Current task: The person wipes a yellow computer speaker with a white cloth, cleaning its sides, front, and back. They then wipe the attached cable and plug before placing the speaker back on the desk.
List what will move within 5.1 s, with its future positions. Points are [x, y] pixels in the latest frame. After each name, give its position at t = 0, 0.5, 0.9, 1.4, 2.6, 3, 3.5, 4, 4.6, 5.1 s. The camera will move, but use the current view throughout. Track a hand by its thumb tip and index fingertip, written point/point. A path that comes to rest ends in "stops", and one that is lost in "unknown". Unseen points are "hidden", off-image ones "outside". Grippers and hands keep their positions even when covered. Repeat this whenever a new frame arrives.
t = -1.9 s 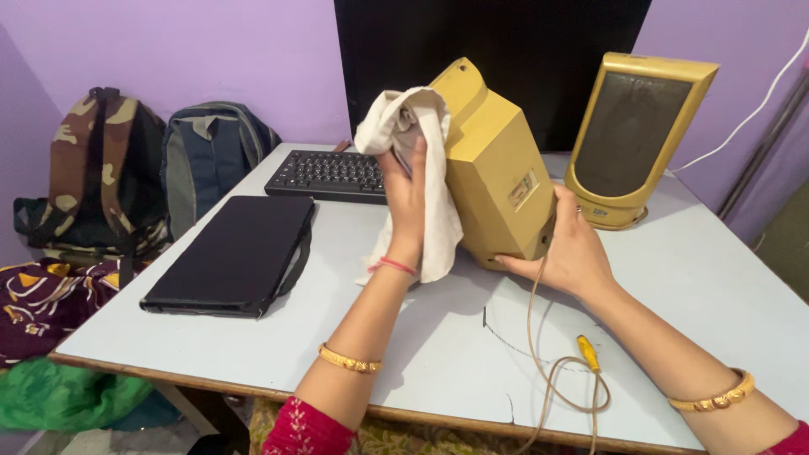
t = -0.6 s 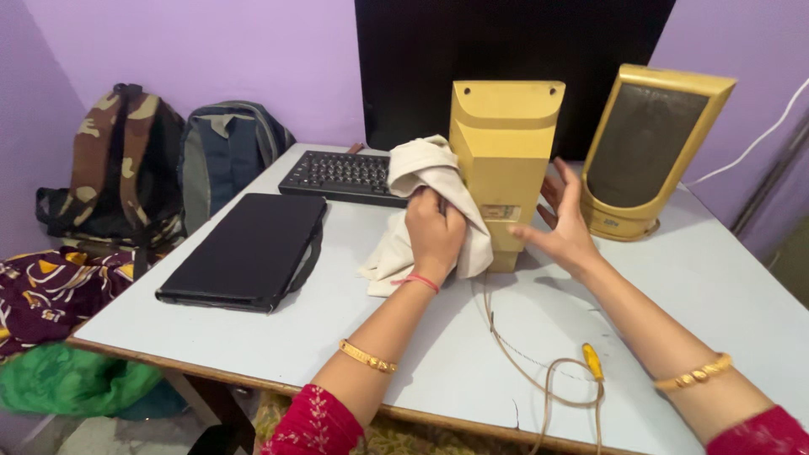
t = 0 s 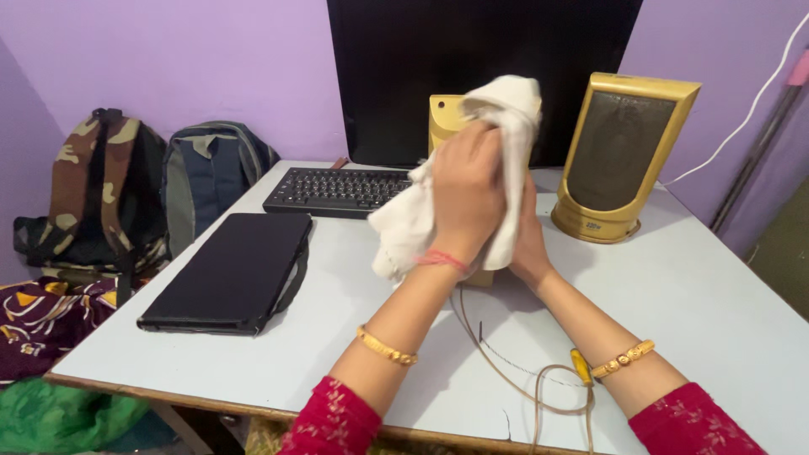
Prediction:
yellow computer speaker: [461, 126] [482, 263] [470, 259] [490, 117] [468, 169] [473, 162] [465, 164] [468, 156] [457, 146] [428, 165]
white cloth: [461, 177] [501, 163] [482, 174] [490, 203] [421, 230] [424, 226] [432, 271] [454, 253] [469, 230] [410, 219]
left hand: [500, 157]/[501, 135] [488, 106]/[460, 77] [517, 111]/[513, 79] [481, 180]/[463, 144] [443, 236]/[435, 200] [462, 243]/[460, 202] [475, 264]/[478, 239] [477, 227]/[458, 194] [462, 210]/[476, 175] [431, 200]/[380, 175]
right hand: [482, 226]/[520, 171] [480, 237]/[500, 193] [477, 233]/[497, 200] [474, 231]/[504, 181] [458, 266]/[518, 173] [461, 255]/[518, 173] [472, 243]/[515, 176] [486, 235]/[487, 218] [500, 216]/[491, 193] [475, 219]/[490, 189]

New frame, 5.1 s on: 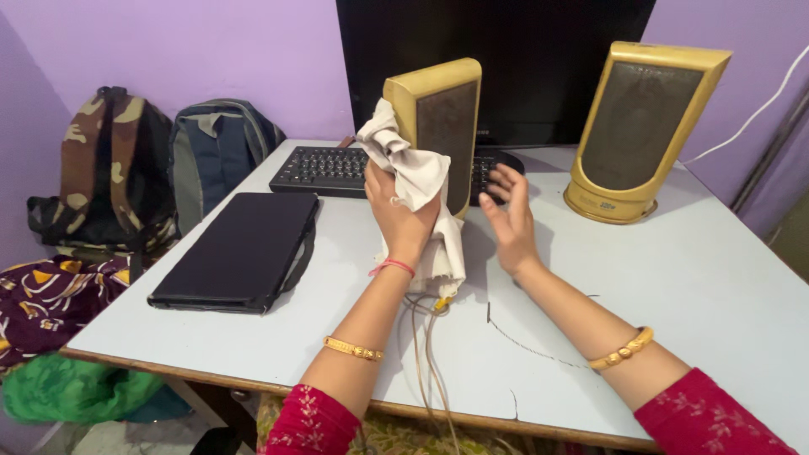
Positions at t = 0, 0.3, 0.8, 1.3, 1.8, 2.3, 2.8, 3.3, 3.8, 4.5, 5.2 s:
yellow computer speaker: [437, 139] [441, 144] [450, 156] [460, 134] [455, 156] [453, 149] stops
white cloth: [417, 196] [407, 190] [404, 204] [449, 223] [401, 220] [372, 219] [401, 260] [394, 267] [396, 266] [400, 269] [400, 260]
speaker cable with yellow plug: [427, 335] [427, 335] [427, 335] [427, 335] [427, 335] [395, 325] [441, 309] [497, 306] [495, 291] [525, 296] [536, 267]
left hand: [440, 177]/[386, 150] [422, 185]/[386, 157] [416, 171]/[406, 162] [486, 213]/[521, 169] [369, 186]/[359, 162] [329, 181]/[327, 174] [440, 236]/[434, 221] [450, 254]/[459, 242] [448, 243]/[453, 236] [454, 249]/[457, 236] [471, 293]/[479, 275]
right hand: [486, 197]/[501, 166] [500, 189]/[506, 162] [478, 195]/[489, 166] [463, 240]/[484, 181] [460, 239]/[490, 172] [410, 321]/[403, 298] [487, 271]/[481, 270] [548, 251]/[536, 264] [477, 267]/[479, 213] [496, 239]/[485, 226] [603, 223]/[586, 208]

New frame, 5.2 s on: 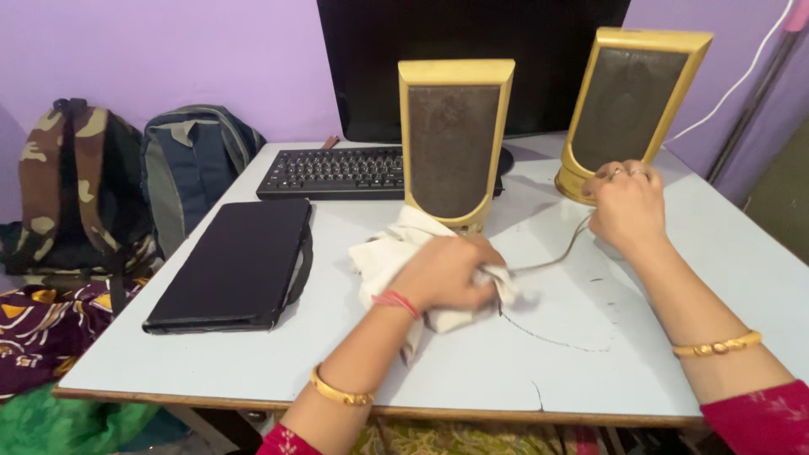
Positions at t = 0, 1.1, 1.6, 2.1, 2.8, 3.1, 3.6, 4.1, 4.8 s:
yellow computer speaker: [453, 147] [462, 153] [483, 149] [483, 149] [483, 149] [483, 149] [483, 149] [480, 153] [495, 148]
white cloth: [417, 263] [398, 267] [407, 275] [420, 265] [383, 232] [393, 255] [384, 243] [400, 245] [413, 246]
speaker cable with yellow plug: [554, 259] [594, 281] [594, 281] [602, 279] [593, 271] [593, 259] [581, 265] [613, 263] [635, 271]
left hand: [493, 291]/[498, 271] [393, 207]/[402, 217] [420, 225]/[438, 221] [452, 261]/[459, 235] [416, 241]/[418, 230] [438, 271]/[430, 255] [423, 242]/[419, 225] [432, 237]/[426, 218] [427, 229]/[429, 215]
right hand: [608, 209]/[590, 195] [490, 235]/[483, 220] [520, 209]/[531, 184] [473, 275]/[469, 268] [479, 281]/[484, 291] [479, 276]/[473, 278] [485, 315]/[479, 323] [492, 247]/[486, 242] [521, 227]/[520, 227]

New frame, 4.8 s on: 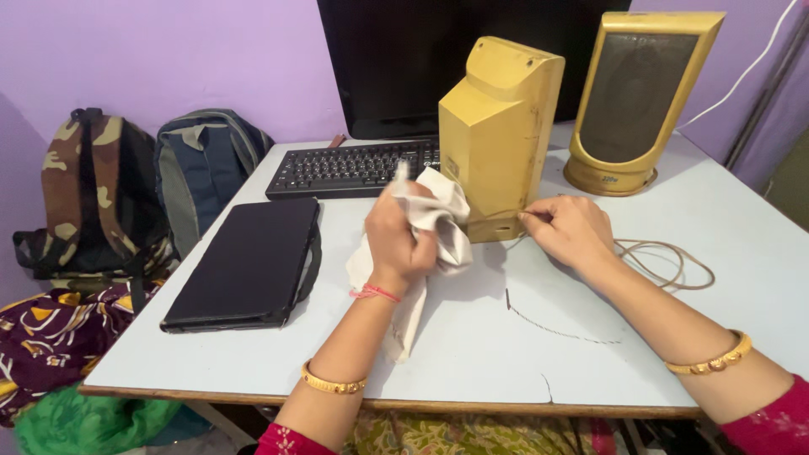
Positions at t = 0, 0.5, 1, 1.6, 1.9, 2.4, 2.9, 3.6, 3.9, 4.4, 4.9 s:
white cloth: [417, 240] [437, 245] [399, 257] [395, 255] [385, 206] [387, 236] [404, 211] [379, 241] [407, 235] [389, 248] [417, 242]
speaker cable with yellow plug: [645, 259] [617, 248] [621, 242] [628, 243] [625, 234] [627, 241] [619, 239] [629, 237] [625, 237] [629, 239] [616, 236]
left hand: [430, 223]/[433, 209] [505, 278]/[527, 225] [467, 236]/[455, 229] [440, 229]/[425, 211] [362, 166]/[357, 164] [445, 249]/[444, 228] [418, 188]/[410, 161] [421, 216]/[414, 194] [474, 235]/[470, 196] [438, 221]/[447, 198] [494, 257]/[497, 208]
right hand: [527, 219]/[527, 219] [504, 275]/[527, 262] [511, 227]/[507, 224] [529, 203]/[532, 213] [548, 188]/[546, 194] [524, 213]/[529, 222] [500, 241]/[509, 245] [517, 209]/[513, 203] [506, 239]/[501, 230] [513, 214]/[511, 205] [506, 240]/[503, 230]

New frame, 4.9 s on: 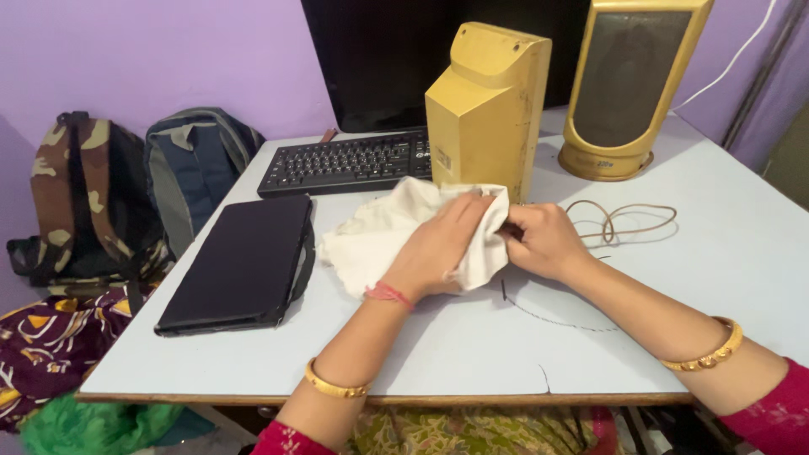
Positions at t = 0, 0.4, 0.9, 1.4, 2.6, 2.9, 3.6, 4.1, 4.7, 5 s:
white cloth: [407, 238] [392, 248] [380, 239] [404, 207] [404, 209] [424, 244] [393, 223] [358, 218] [418, 233] [388, 217]
speaker cable with yellow plug: [609, 225] [606, 228] [601, 226] [604, 221] [602, 221] [594, 219] [601, 227] [616, 232] [595, 239] [478, 219]
left hand: [486, 251]/[488, 200] [454, 229]/[450, 216] [416, 197]/[405, 185] [434, 200]/[430, 168] [460, 224]/[447, 177] [473, 249]/[492, 200] [395, 180]/[391, 178] [345, 182]/[324, 173] [445, 212]/[450, 196] [387, 180]/[376, 167]
right hand: [499, 232]/[496, 222] [492, 235]/[482, 226] [488, 228]/[481, 221] [493, 226]/[486, 221] [492, 231]/[492, 229] [506, 251]/[510, 241] [488, 216]/[492, 214] [503, 201]/[507, 203] [500, 234]/[499, 221] [508, 216]/[508, 211]

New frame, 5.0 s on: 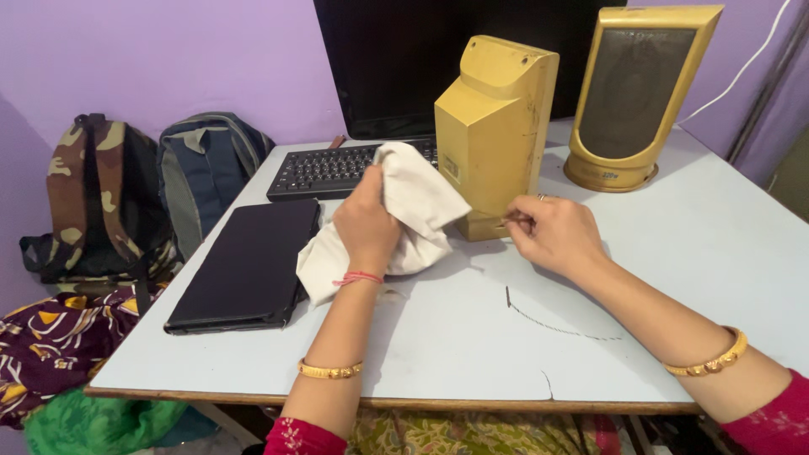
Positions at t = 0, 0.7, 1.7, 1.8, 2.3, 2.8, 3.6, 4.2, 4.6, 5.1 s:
white cloth: [394, 221] [360, 220] [374, 220] [396, 223] [398, 230] [378, 248] [358, 218] [380, 243] [367, 219] [430, 223]
speaker cable with yellow plug: [487, 222] [442, 230] [547, 231] [598, 200] [598, 200] [513, 201] [499, 199] [515, 212] [563, 213] [581, 191]
left hand: [394, 186]/[384, 173] [327, 181]/[316, 180] [355, 175]/[346, 168] [403, 186]/[394, 174] [388, 194]/[385, 175] [430, 256]/[420, 217] [345, 179]/[321, 169] [432, 268]/[417, 216] [360, 200]/[354, 176] [472, 241]/[477, 197]
right hand: [512, 223]/[512, 218] [488, 253]/[499, 237] [575, 185]/[578, 180] [517, 216]/[523, 198] [487, 260]/[485, 269] [519, 197]/[526, 218] [517, 206]/[524, 221] [524, 214]/[531, 223] [577, 215]/[584, 213] [506, 258]/[509, 248]

